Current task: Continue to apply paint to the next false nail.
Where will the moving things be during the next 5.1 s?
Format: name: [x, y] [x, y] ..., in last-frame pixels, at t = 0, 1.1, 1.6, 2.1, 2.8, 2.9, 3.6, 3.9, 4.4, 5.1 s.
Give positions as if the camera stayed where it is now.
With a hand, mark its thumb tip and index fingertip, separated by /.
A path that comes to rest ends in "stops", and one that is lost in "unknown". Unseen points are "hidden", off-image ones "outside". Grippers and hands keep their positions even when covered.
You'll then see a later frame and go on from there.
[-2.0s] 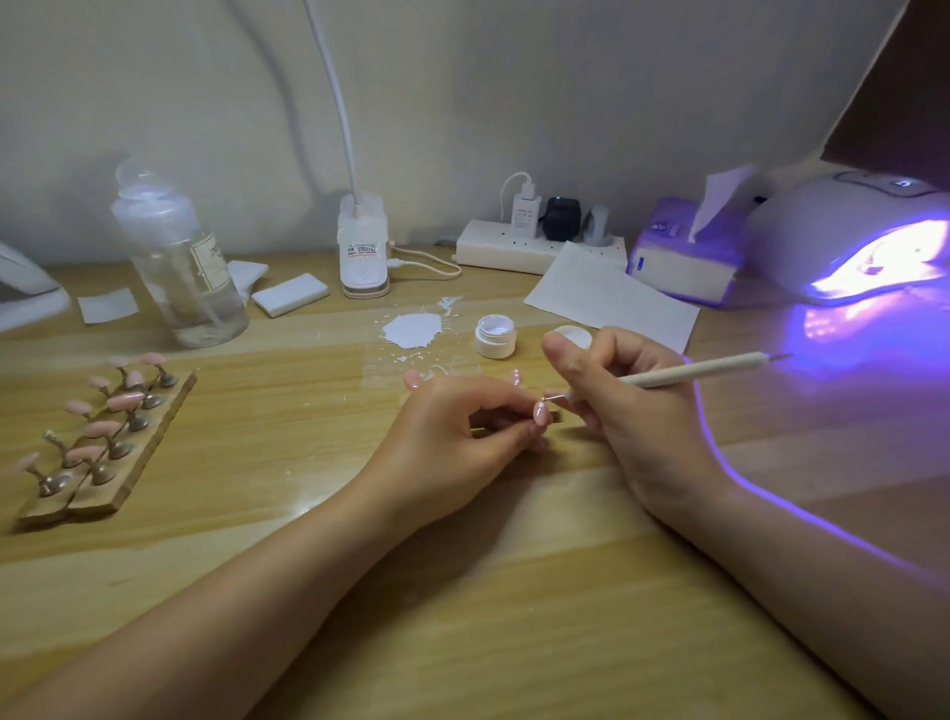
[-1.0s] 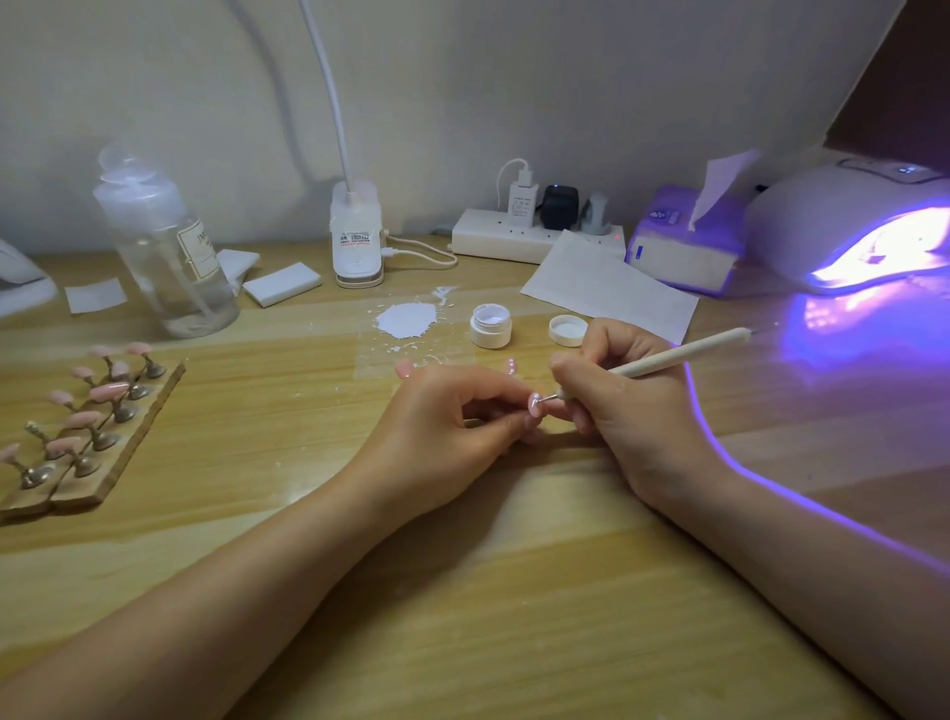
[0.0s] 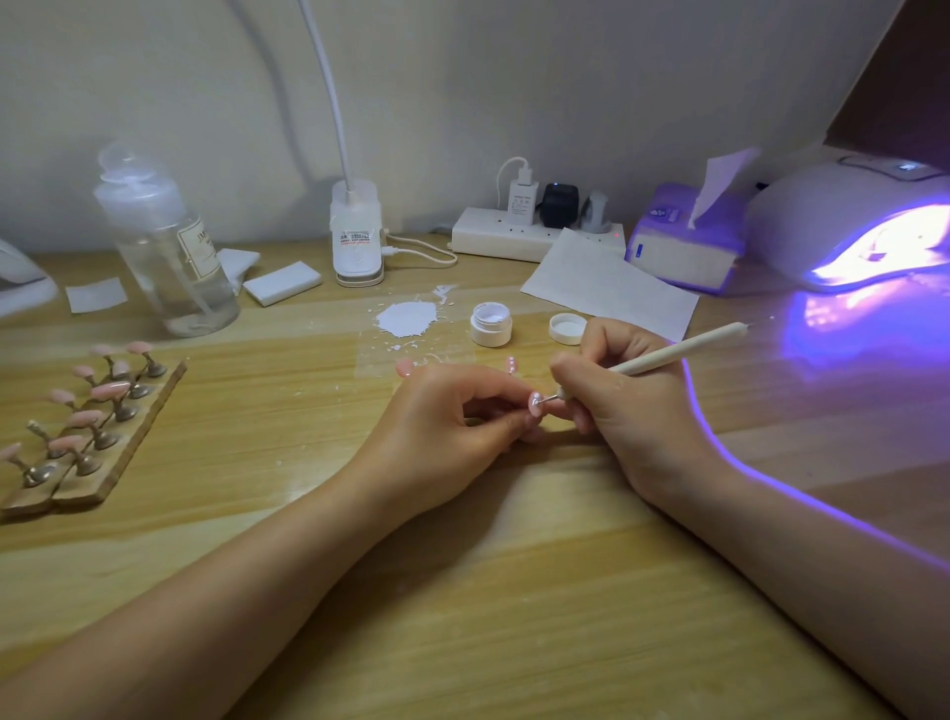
right hand: [543, 362]/[589, 380] [543, 363]/[588, 379] [544, 362]/[586, 382] [544, 362]/[587, 379] [593, 283]/[591, 360] [568, 300]/[579, 347] [551, 372]/[600, 381] stops

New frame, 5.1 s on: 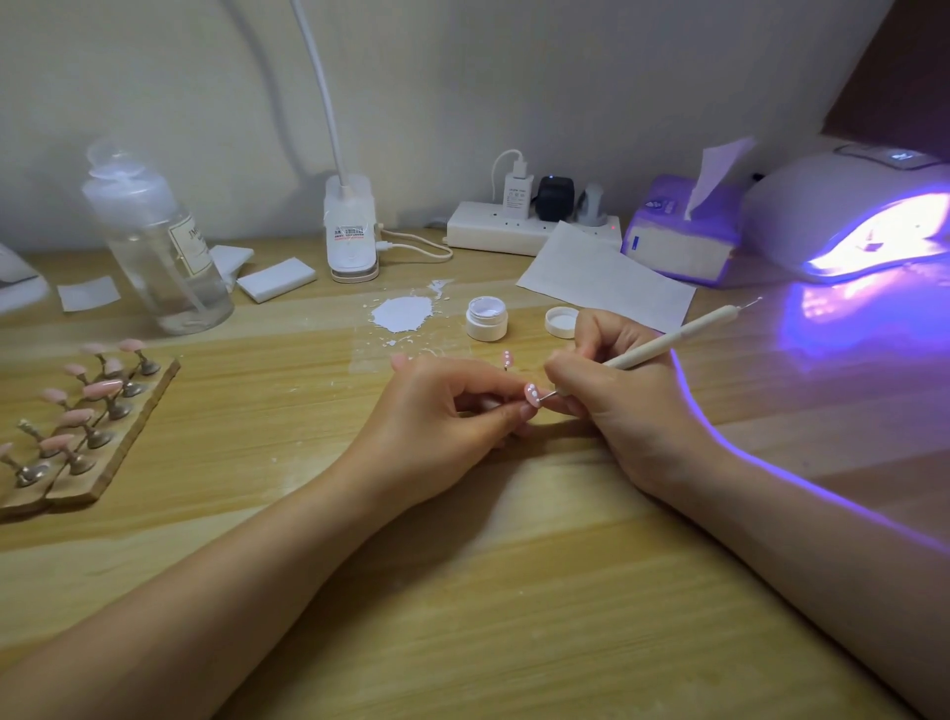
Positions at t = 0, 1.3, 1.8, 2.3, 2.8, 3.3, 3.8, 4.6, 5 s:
right hand: [541, 369]/[588, 373] [520, 354]/[576, 358] [531, 379]/[575, 377] [528, 384]/[576, 382] [532, 380]/[575, 379] [529, 381]/[577, 381] [523, 376]/[577, 385] [525, 374]/[575, 378] [526, 375]/[575, 375]

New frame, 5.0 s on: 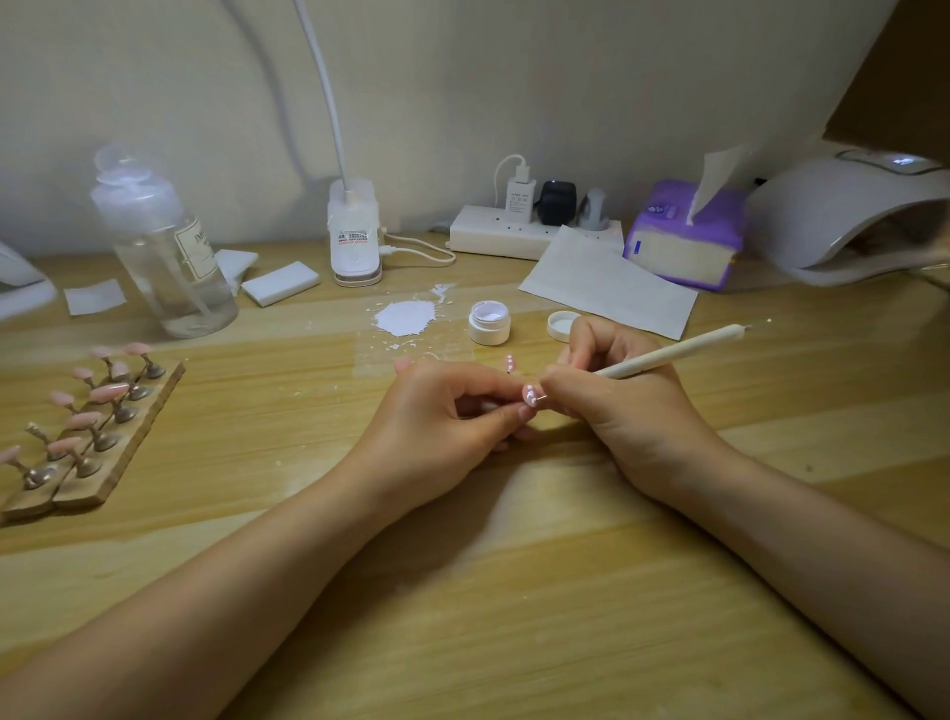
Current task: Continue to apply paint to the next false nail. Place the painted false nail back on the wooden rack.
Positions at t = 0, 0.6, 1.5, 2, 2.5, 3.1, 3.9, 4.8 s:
white dotting pen: [650, 361] [671, 348] [663, 347] [663, 348] [662, 348] [661, 349] [662, 349] [670, 354]
pink false nail on metal stand: [530, 395] [541, 393] [479, 368] [481, 374] [472, 363] stops
pink false nail on metal stand: hidden hidden [443, 369] [443, 369] [443, 369] [441, 371] hidden [546, 406]
left hand: [535, 406]/[560, 398] [548, 403]/[556, 400] [481, 373]/[494, 319] [486, 376]/[498, 326] [486, 378]/[482, 291] [452, 387]/[475, 303] [447, 341]/[479, 281] [548, 427]/[563, 422]
right hand: [529, 379]/[577, 380] [553, 332]/[607, 352] [545, 331]/[596, 355] [543, 335]/[592, 355] [541, 338]/[591, 354] [541, 341]/[592, 357] [539, 340]/[592, 358] [566, 314]/[605, 350]

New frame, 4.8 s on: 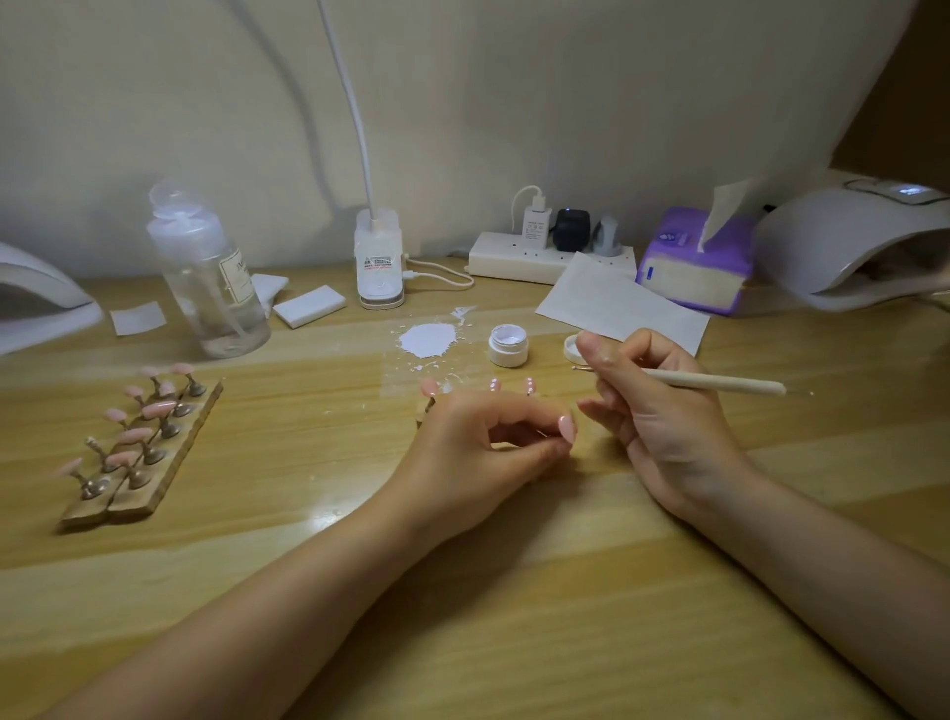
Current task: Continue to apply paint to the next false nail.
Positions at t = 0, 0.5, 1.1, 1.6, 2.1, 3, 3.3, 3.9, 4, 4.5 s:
white dotting pen: [684, 380] [642, 249] [572, 299] [566, 299] [564, 300] [700, 300] [689, 387] [680, 382] stops
left hand: [567, 448]/[583, 443] [568, 441]/[581, 445] [559, 433]/[577, 436] [559, 431]/[578, 435] [561, 431]/[577, 433] [563, 432]/[579, 433] [567, 430]/[590, 420] [564, 433]/[595, 426] stops
right hand: [585, 342]/[622, 375] [556, 200]/[566, 253] [511, 288]/[536, 327] [502, 291]/[527, 327] [500, 290]/[525, 326] [598, 233]/[606, 294] [572, 345]/[604, 389] [563, 376]/[609, 394] stops

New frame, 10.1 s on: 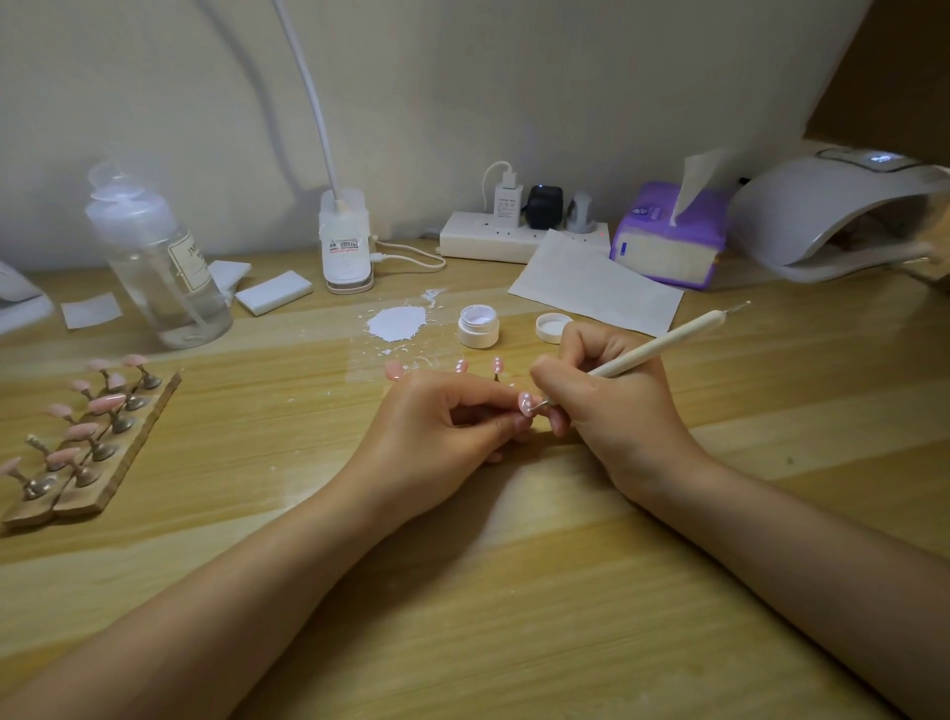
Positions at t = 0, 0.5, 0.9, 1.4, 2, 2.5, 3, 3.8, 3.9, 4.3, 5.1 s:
left hand: [533, 420]/[561, 413] [534, 418]/[560, 412] [531, 419]/[554, 406] [527, 404]/[552, 391] [529, 410]/[552, 397] stops
right hand: [527, 368]/[565, 389] [530, 370]/[569, 389] [536, 344]/[578, 373] [516, 360]/[559, 361] [516, 371]/[568, 375] [519, 374]/[569, 377] [517, 381]/[564, 383] [524, 382]/[567, 386] [519, 383]/[565, 385] [522, 382]/[565, 382] [527, 341]/[583, 365]

